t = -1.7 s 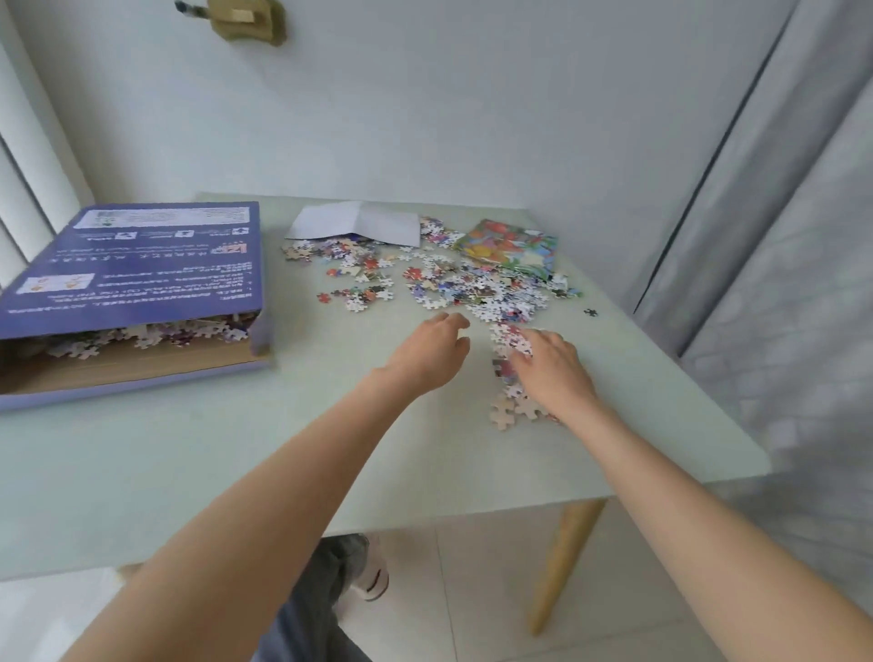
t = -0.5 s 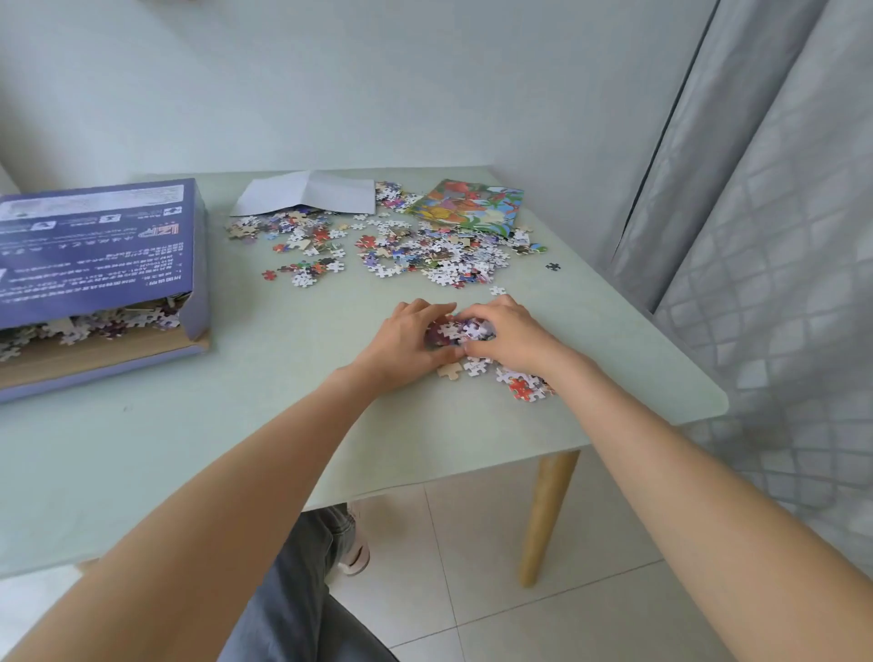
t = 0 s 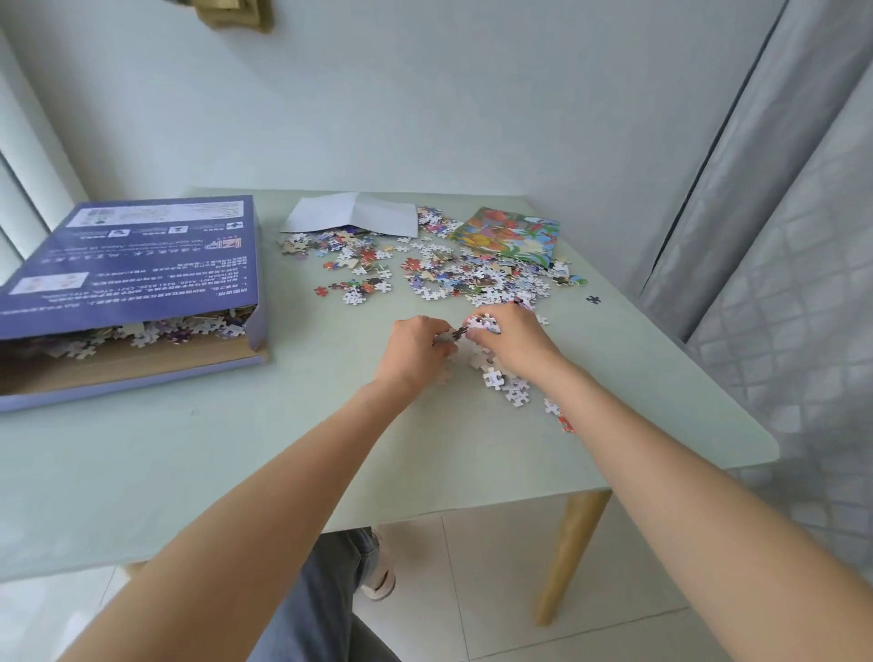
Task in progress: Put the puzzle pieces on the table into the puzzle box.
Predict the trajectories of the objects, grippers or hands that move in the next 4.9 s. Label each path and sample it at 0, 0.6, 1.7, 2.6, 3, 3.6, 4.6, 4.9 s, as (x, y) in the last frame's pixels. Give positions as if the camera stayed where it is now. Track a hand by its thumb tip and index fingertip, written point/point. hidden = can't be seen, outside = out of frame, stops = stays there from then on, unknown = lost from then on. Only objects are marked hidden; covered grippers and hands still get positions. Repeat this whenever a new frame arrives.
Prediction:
handful of puzzle pieces: (467, 329) (285, 295) (179, 352) (177, 330) hidden hidden hidden hidden
handful of puzzle pieces: hidden (446, 363) (446, 363) (446, 363) (446, 363) (473, 361) (492, 380) (463, 372)
left hand: (442, 347)/(444, 356) (226, 317)/(224, 333) (113, 379)/(156, 350) (149, 349)/(152, 377) (256, 330)/(273, 320) (460, 369)/(433, 316) (467, 374)/(459, 332) (459, 378)/(460, 344)
right hand: (466, 328)/(463, 325) (282, 301)/(272, 301) (227, 342)/(196, 339) (217, 362)/(204, 358) (369, 337)/(346, 327) (482, 327)/(492, 316) (514, 356)/(537, 358) (459, 337)/(474, 336)

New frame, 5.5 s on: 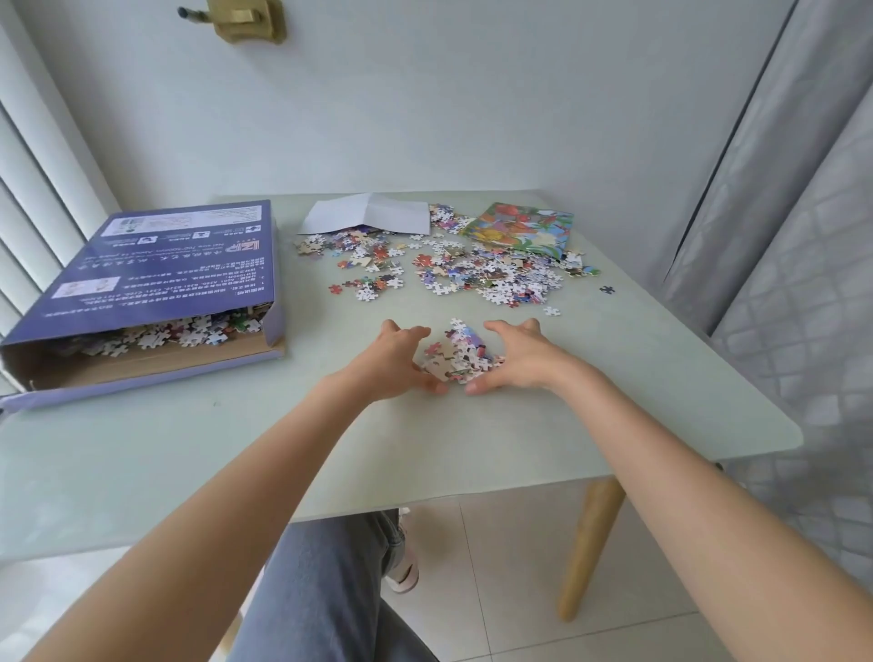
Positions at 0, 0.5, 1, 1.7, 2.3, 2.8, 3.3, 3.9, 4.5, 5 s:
handful of puzzle pieces: (460, 355) (447, 345) (398, 323) (166, 334) (176, 337) (175, 335) (151, 325) hidden hidden hidden
handful of puzzle pieces: hidden hidden hidden (461, 347) (461, 347) (461, 347) (461, 347) (461, 347) (461, 347) (411, 359)
left hand: (448, 388)/(430, 326) (453, 373)/(444, 333) (394, 335)/(393, 326) (200, 348)/(171, 350) (187, 361)/(208, 348) (162, 368)/(176, 359) (153, 356)/(176, 342) (180, 373)/(163, 345) (203, 348)/(220, 332) (370, 351)/(376, 318)
right hand: (461, 389)/(484, 321) (454, 378)/(445, 333) (415, 337)/(405, 324) (217, 345)/(211, 344) (230, 354)/(237, 362) (197, 363)/(236, 371) (197, 350)/(204, 351) (185, 363)/(205, 368) (310, 312)/(293, 315) (404, 330)/(409, 330)

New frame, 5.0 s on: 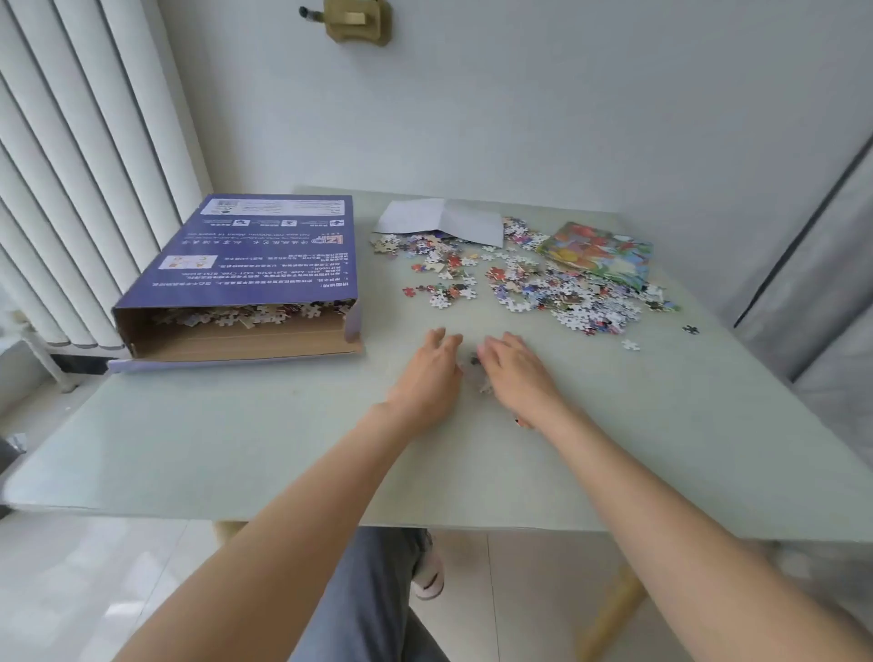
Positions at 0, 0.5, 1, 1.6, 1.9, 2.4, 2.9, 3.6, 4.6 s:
handful of puzzle pieces: (482, 374) (492, 372) (479, 363) (484, 380) (474, 378) (473, 366) (466, 365) (300, 320) (299, 339)
left hand: (448, 362)/(455, 329) (448, 396)/(433, 345) (466, 387)/(456, 337) (488, 391)/(495, 363) (462, 399)/(452, 345) (474, 391)/(475, 353) (478, 376)/(470, 354) (291, 317)/(298, 299) (450, 397)/(433, 357)
right hand: (484, 346)/(484, 345) (516, 425)/(527, 365) (486, 394)/(482, 343) (513, 404)/(508, 357) (481, 397)/(477, 348) (470, 388)/(471, 363) (469, 383)/(472, 364) (323, 324)/(314, 312) (448, 387)/(459, 358)

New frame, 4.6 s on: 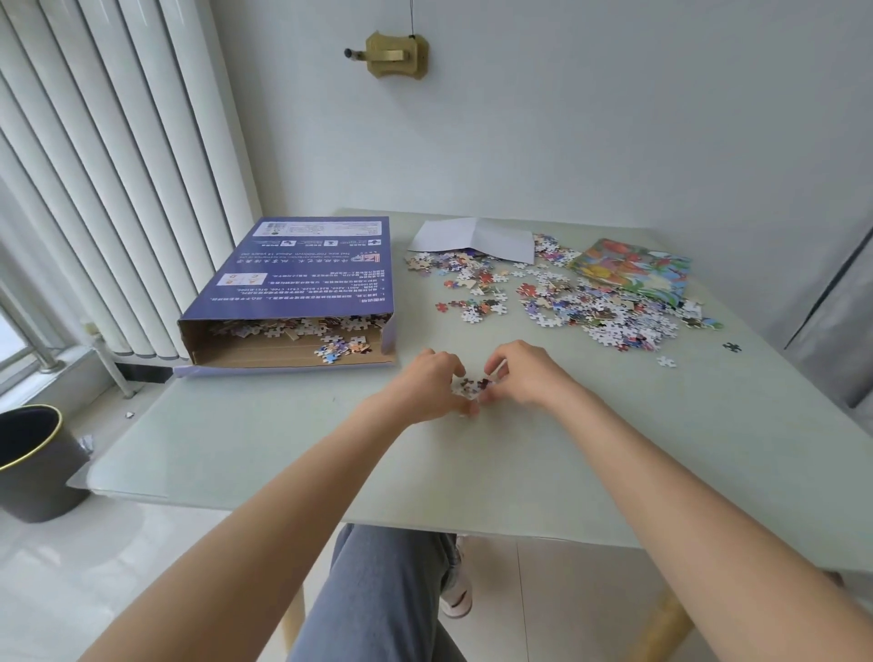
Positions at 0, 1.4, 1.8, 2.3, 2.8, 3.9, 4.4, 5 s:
small bunch of puzzle pieces: (472, 386) (460, 386) (448, 386) (440, 384) (437, 378) (314, 343) (316, 336) (301, 333)
left hand: (478, 408)/(461, 369) (457, 402)/(460, 375) (408, 377)/(412, 366) (438, 400)/(436, 375) (417, 378)/(414, 369) (286, 361)/(309, 353) (300, 379)/(308, 361) (302, 384)/(308, 366)
right hand: (476, 398)/(487, 371) (458, 404)/(457, 381) (455, 408)/(445, 373) (446, 406)/(443, 385) (453, 410)/(456, 398) (317, 365)/(326, 358) (333, 352)/(336, 355) (339, 350)/(326, 342)

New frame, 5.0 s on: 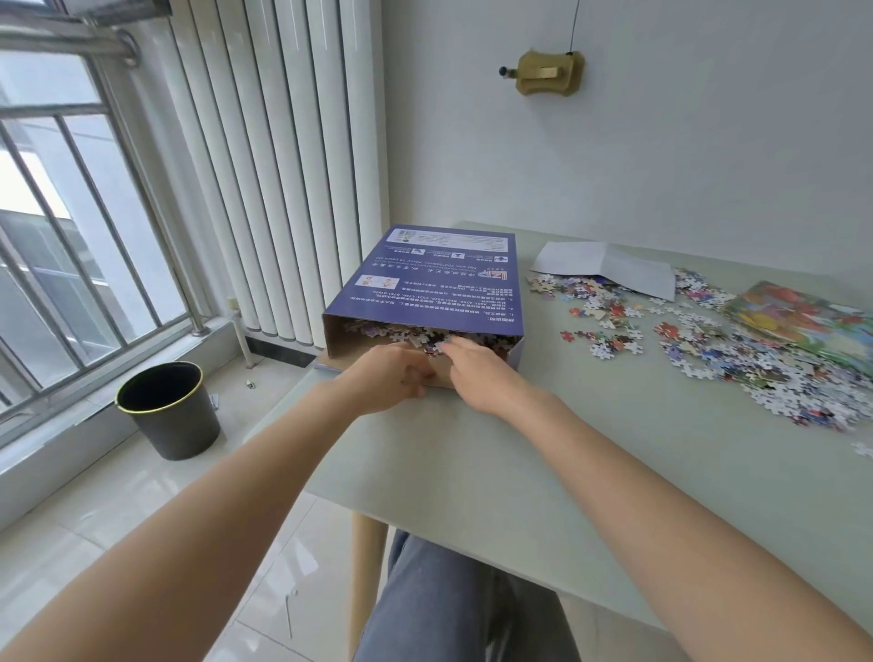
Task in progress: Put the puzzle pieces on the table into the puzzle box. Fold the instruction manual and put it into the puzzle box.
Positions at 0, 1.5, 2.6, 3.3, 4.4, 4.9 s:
white folded instruction manual: (604, 265) (604, 265) (617, 243) (485, 299) (434, 365) (448, 355)
left hand: (423, 393)/(429, 375) (612, 251)/(568, 247) (629, 202)/(624, 221) (480, 251)/(480, 253) (394, 371)/(402, 351) (370, 341)/(403, 300)
right hand: (463, 365)/(449, 354) (646, 269)/(657, 265) (662, 243)/(637, 230) (528, 272)/(516, 247) (444, 369)/(470, 357) (420, 350)/(448, 337)

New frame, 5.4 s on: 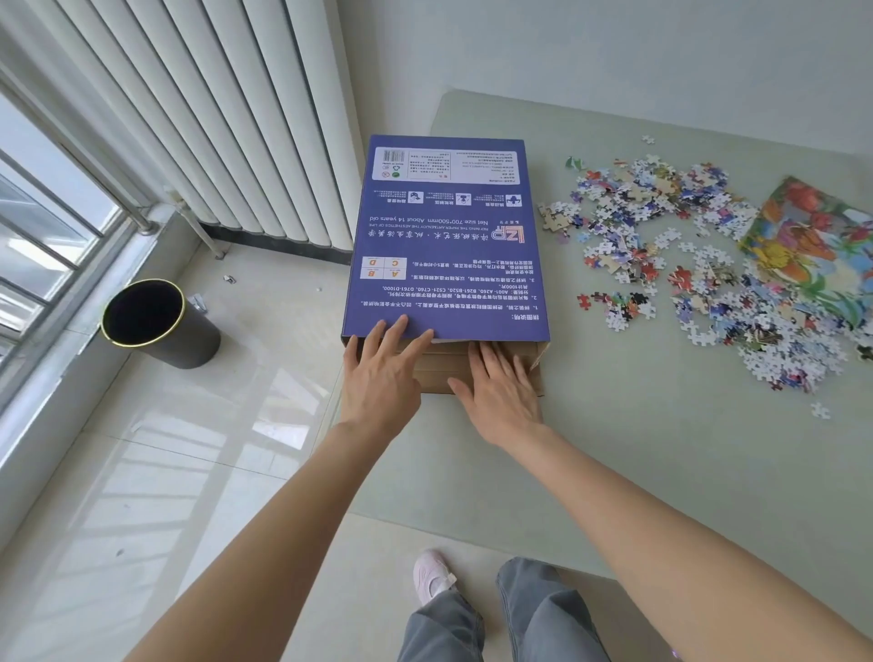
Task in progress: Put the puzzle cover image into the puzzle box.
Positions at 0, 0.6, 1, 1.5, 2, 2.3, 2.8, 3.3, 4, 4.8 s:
colorful puzzle cover image: (814, 247) (814, 247) (814, 247) (814, 247) (814, 247) (814, 247) (814, 247) (814, 247) (814, 247) (752, 170)
large pile of puzzle pieces: (686, 261) (686, 261) (686, 261) (668, 251) (656, 257) (653, 258) (660, 268) (655, 271) (684, 290) (742, 273)
left hand: (403, 371)/(427, 322) (547, 268)/(561, 241) (629, 211)/(601, 178) (640, 187)/(633, 177) (646, 152)/(638, 136) (659, 157)/(667, 142) (610, 173)/(606, 166) (633, 168)/(634, 153) (691, 211)/(680, 197) (757, 195)/(758, 174)
right hand: (454, 374)/(475, 337) (629, 276)/(623, 268) (701, 212)/(711, 195) (699, 193)/(704, 187) (700, 159)/(709, 151) (678, 169)/(676, 157) (685, 180)/(680, 176) (632, 179)/(621, 174) (724, 226)/(737, 206) (790, 202)/(790, 184)

